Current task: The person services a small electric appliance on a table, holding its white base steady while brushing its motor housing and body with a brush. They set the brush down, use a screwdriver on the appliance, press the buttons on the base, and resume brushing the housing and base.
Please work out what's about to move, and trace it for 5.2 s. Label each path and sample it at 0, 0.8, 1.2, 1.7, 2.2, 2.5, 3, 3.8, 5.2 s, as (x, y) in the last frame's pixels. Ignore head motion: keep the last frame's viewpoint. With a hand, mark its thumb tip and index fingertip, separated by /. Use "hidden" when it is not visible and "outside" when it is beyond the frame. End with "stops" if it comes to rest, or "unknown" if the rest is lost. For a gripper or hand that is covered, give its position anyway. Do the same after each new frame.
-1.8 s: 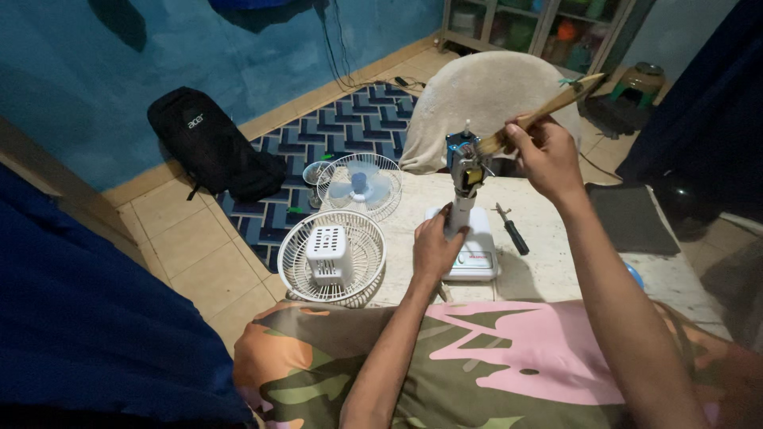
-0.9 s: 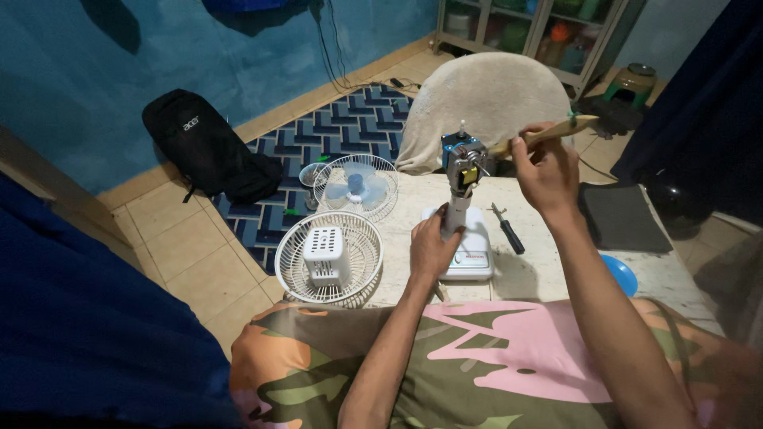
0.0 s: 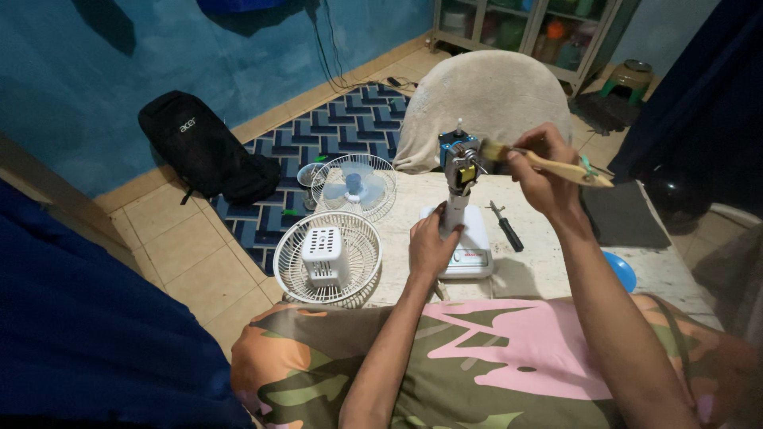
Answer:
wooden-handled paintbrush: (545, 166) (530, 172) (540, 172) (529, 177) (520, 183) (537, 186) (522, 193) (483, 239) (483, 234)
right hand: (512, 152)/(521, 147) (505, 162)/(514, 156) (511, 157)/(518, 154) (505, 174)/(505, 170) (492, 181)/(490, 177) (510, 165)/(507, 158) (495, 188)/(489, 187) (461, 231)/(470, 217) (464, 222)/(472, 213)

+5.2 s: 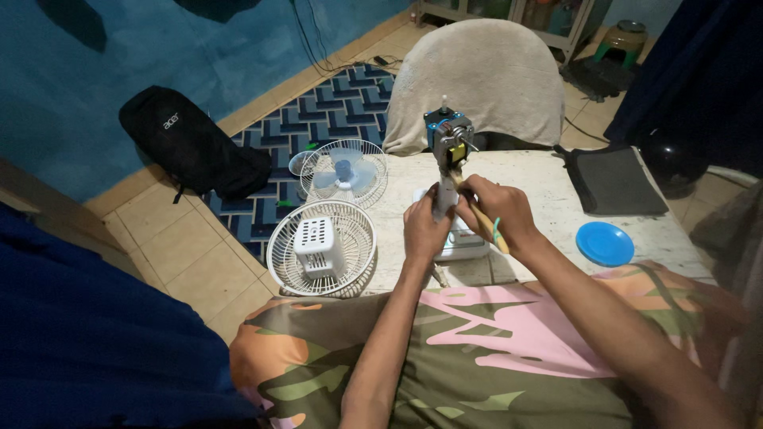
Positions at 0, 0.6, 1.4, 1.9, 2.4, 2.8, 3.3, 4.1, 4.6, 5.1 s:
wooden-handled paintbrush: (478, 213) (486, 210) (487, 204) (500, 197) (485, 208) (487, 206) (487, 214) (483, 222) (468, 230) (466, 227)
right hand: (458, 202)/(466, 193) (466, 195)/(472, 186) (468, 194)/(472, 185) (481, 180)/(485, 171) (465, 202)/(471, 194) (470, 190)/(474, 181) (467, 195)/(469, 186) (462, 203)/(463, 192) (448, 216)/(451, 205) (448, 212)/(455, 201)

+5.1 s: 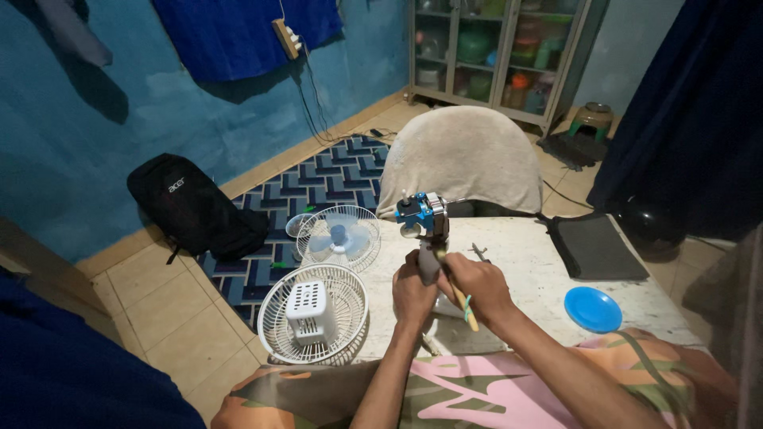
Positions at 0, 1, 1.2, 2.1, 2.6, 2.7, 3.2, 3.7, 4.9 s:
wooden-handled paintbrush: (458, 291) (460, 293) (457, 293) (451, 294) (452, 293) (451, 292) (458, 295) (454, 289) (472, 262)
right hand: (439, 276)/(446, 265) (443, 271)/(446, 260) (440, 272)/(448, 263) (434, 281)/(433, 261) (436, 274)/(438, 258) (434, 279)/(436, 262) (442, 273)/(442, 252) (436, 277)/(439, 256) (463, 263)/(463, 246)

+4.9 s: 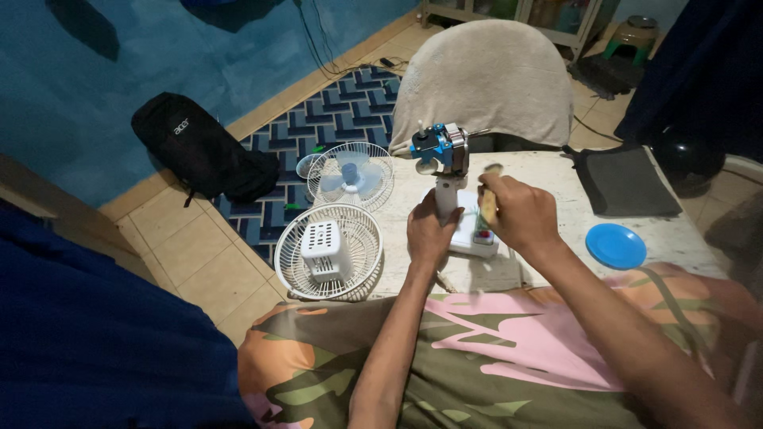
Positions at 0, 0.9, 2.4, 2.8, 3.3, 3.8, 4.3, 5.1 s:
wooden-handled paintbrush: (490, 199) (472, 225) (461, 230) (458, 237) (456, 231) (455, 237) (449, 239) (447, 244)
left hand: (460, 211)/(442, 193) (455, 222)/(430, 196) (422, 216)/(419, 203) stops
right hand: (481, 201)/(481, 183) (465, 223)/(470, 206) (460, 233)/(458, 220) (460, 247)/(455, 227) (455, 230)/(456, 220) (467, 246)/(452, 223) (465, 250)/(451, 229) (462, 256)/(445, 230)

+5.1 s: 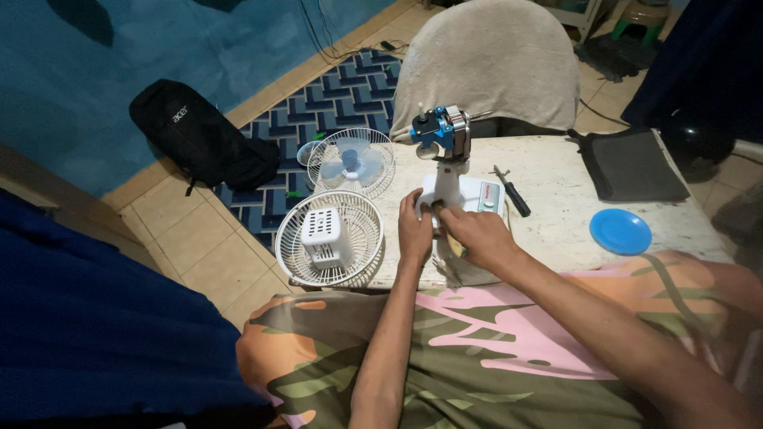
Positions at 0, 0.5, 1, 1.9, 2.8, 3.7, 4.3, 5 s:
wooden-handled paintbrush: (449, 231) (462, 218) (459, 219) (460, 218) (459, 218) (462, 213) (511, 173) (492, 186)
left hand: (424, 205)/(421, 190) (424, 204)/(422, 190) (423, 204)/(421, 191) (423, 204)/(420, 190) (423, 204)/(420, 190) (423, 204)/(421, 190) (464, 198)/(439, 178) (442, 194)/(423, 168)
right hand: (464, 244)/(447, 217) (455, 210)/(455, 191) (455, 226)/(456, 212) (455, 224)/(457, 207) (461, 225)/(459, 206) (455, 215)/(464, 204) (494, 163)/(495, 163) (478, 173)/(479, 170)

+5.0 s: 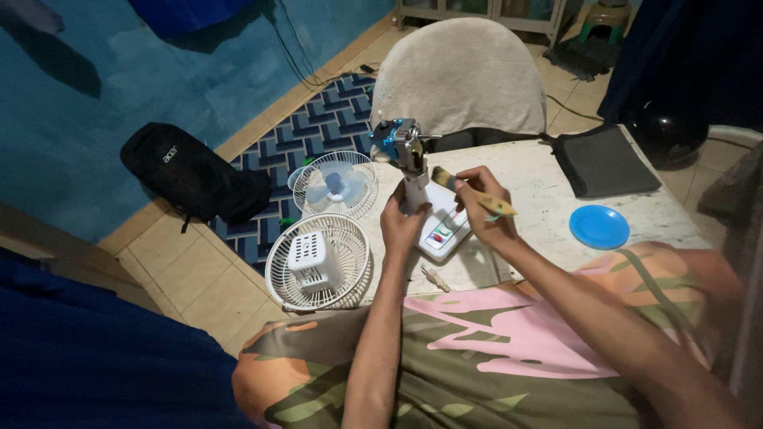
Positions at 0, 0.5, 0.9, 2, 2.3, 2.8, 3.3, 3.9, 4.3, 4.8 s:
wooden-handled paintbrush: (472, 194) (448, 221) (448, 218) (443, 228) (446, 225) (446, 218) (441, 221) (465, 183) (467, 196) (481, 179)
left hand: (428, 207)/(407, 183) (425, 217)/(402, 184) (427, 221)/(401, 190) (424, 224)/(402, 192) (425, 224)/(403, 192) (420, 199)/(383, 178) (429, 173)/(390, 165) (420, 177)/(398, 157) (416, 183)/(409, 159) (424, 186)/(423, 166)
right hand: (458, 184)/(459, 181) (435, 220)/(438, 213) (432, 219)/(431, 207) (453, 237)/(425, 210) (445, 227)/(428, 210) (457, 226)/(429, 202) (461, 234)/(433, 215) (448, 178)/(445, 172) (459, 189)/(455, 195) (473, 168)/(462, 170)

